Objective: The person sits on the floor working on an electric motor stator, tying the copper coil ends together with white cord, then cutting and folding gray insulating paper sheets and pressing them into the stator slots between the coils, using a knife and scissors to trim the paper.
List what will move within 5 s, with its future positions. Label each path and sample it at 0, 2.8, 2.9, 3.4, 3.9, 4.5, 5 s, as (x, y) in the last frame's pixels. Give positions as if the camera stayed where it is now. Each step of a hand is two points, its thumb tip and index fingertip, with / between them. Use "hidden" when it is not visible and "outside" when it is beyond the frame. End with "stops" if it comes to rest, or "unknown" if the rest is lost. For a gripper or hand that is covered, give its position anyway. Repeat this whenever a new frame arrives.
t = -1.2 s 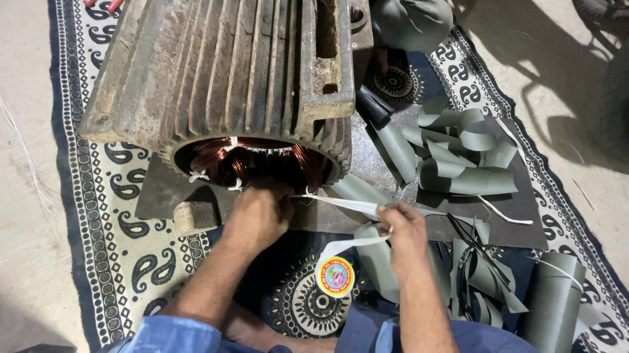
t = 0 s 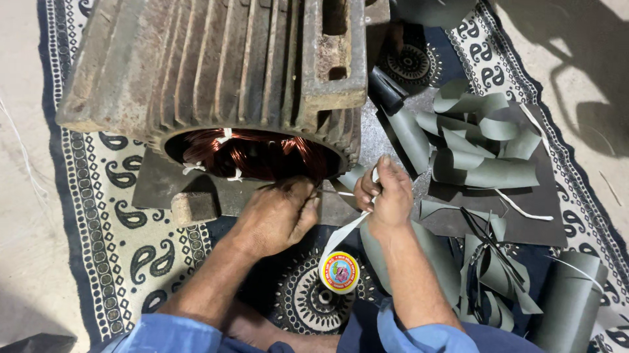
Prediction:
small black mobile phone: hidden outside outside hidden hidden (337, 273) (336, 308)
right hand: (386, 158)/(378, 178) outside outside outside unknown

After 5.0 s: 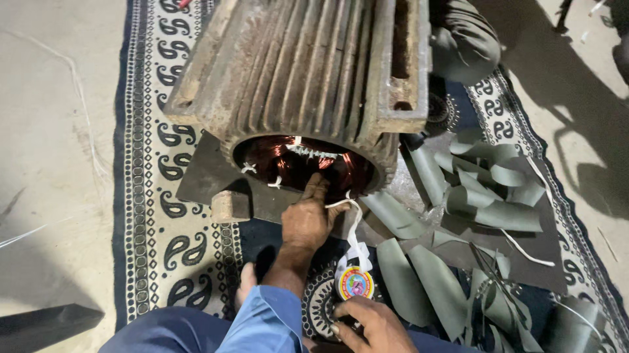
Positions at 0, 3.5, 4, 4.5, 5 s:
small black mobile phone: (348, 324) hidden hidden outside outside
left hand: (347, 207)/(324, 179) (322, 193)/(347, 201) (332, 208)/(342, 206) (335, 228)/(348, 219) (343, 226)/(350, 221)

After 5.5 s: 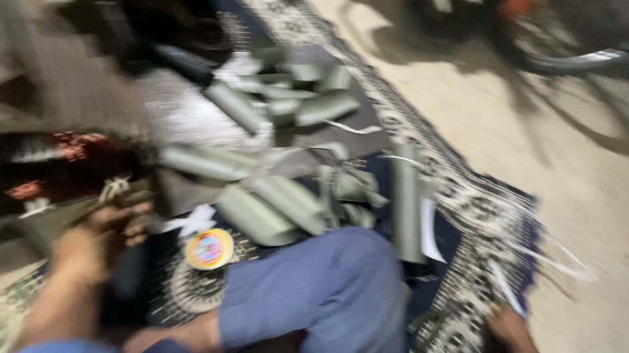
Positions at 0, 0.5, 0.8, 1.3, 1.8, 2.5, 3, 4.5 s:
knife with yellow handle: (441, 287) (352, 236) (286, 198) (169, 190) (165, 189) (188, 189) (199, 195) (306, 200)
left hand: (106, 200)/(130, 199) (131, 185)/(149, 186) (148, 190)/(160, 189) (155, 191)/(165, 192) (149, 194)/(160, 192) (151, 194)/(160, 193) (125, 198)/(139, 192) (111, 178)/(100, 202)
right hand: (484, 303)/(495, 296) (454, 223)/(458, 206) (311, 204)/(307, 190) (200, 190)/(209, 183) (190, 192)/(200, 185) (206, 191)/(215, 185) (210, 200)/(224, 195) (139, 216)/(116, 172)

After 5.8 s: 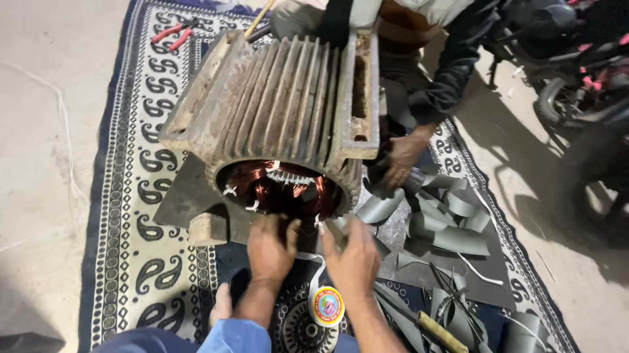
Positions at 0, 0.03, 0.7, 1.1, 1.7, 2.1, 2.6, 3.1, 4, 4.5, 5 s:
white cotton tape roll with colorful label: (327, 305) (327, 305) (327, 305) (327, 305) (327, 305) (327, 305) (327, 305) (327, 305) (327, 305) (327, 305) (328, 326)
curled gray insulating paper sheet: (376, 209) (376, 209) (376, 209) (376, 209) (376, 209) (376, 209) (376, 209) (364, 238) (391, 224) (399, 239) (444, 253)
left hand: (297, 224)/(282, 220) (303, 226)/(289, 216) (315, 209)/(320, 198) (328, 204)/(327, 205) (340, 202)/(333, 200) (311, 232)/(293, 227) (320, 227)/(307, 207) (318, 303)/(303, 265) (309, 311)/(302, 303) (301, 312)/(286, 287) (336, 343)/(323, 300)
right hand: (323, 231)/(347, 215) (326, 228)/(358, 209) (321, 203)/(372, 167) (332, 206)/(373, 171) (340, 194)/(375, 174) (334, 211)/(375, 166) (334, 211)/(374, 173) (368, 243)/(392, 225) (390, 233)/(393, 230) (385, 259)/(388, 255) (429, 273)/(433, 272)

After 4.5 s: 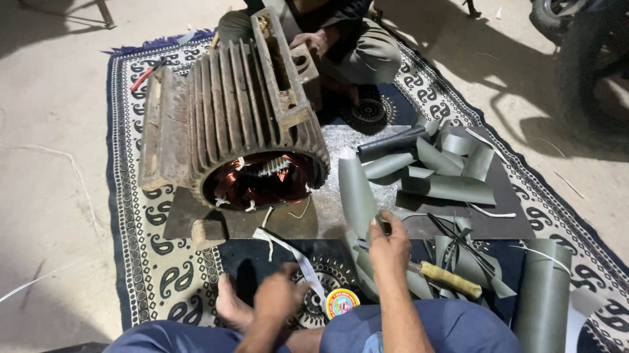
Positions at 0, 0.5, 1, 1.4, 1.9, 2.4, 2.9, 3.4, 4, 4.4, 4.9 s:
white cotton tape roll with colorful label: (342, 304) (339, 294) (360, 105) (329, 126) hidden hidden hidden hidden hidden hidden hidden
curled gray insulating paper sheet: (357, 194) (387, 195) (436, 194) (341, 189) (279, 218) (270, 205) (251, 204) (253, 195) stops
left hand: (312, 286)/(295, 268) (349, 307)/(331, 271) (366, 139)/(359, 100) (321, 213)/(310, 205) (280, 248)/(262, 227) (246, 242)/(244, 223) (225, 239)/(220, 217) (231, 230)/(228, 211) (225, 224)/(226, 207) (232, 223)/(224, 204) (220, 219)/(220, 206)
right hand: (376, 219)/(379, 214) (415, 221)/(419, 219) (454, 227)/(459, 223) (373, 227)/(379, 214) (289, 259)/(290, 249) (298, 215)/(289, 219) (273, 198)/(279, 200) (271, 182)/(274, 178) (268, 183)/(277, 177) (257, 184)/(281, 165) (254, 189)/(262, 187)

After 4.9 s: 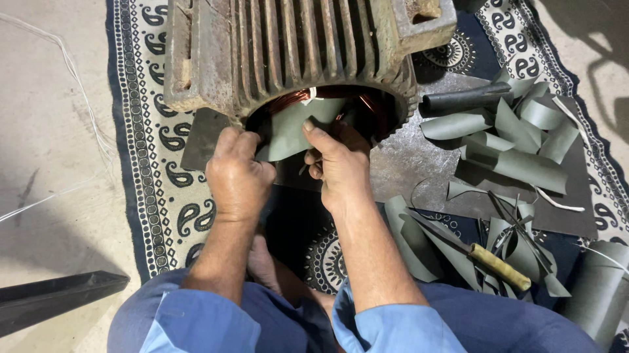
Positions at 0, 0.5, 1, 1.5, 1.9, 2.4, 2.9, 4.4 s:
curled gray insulating paper sheet: (297, 127) (295, 125) (306, 123) (308, 121) (315, 127) (300, 129) (301, 120) (299, 118)
left hand: (256, 157)/(259, 140) (271, 163)/(269, 149) (275, 159)/(272, 140) (281, 161)/(263, 125) (276, 164)/(269, 118) (264, 158)/(262, 144) (277, 158)/(261, 132) (260, 153)/(260, 141)
right hand: (308, 127)/(316, 125) (300, 125)/(310, 126) (296, 123)/(304, 127) (281, 123)/(283, 129) (317, 119)/(316, 123) (302, 111)/(302, 113) (298, 163)/(304, 161) (314, 113)/(317, 123)

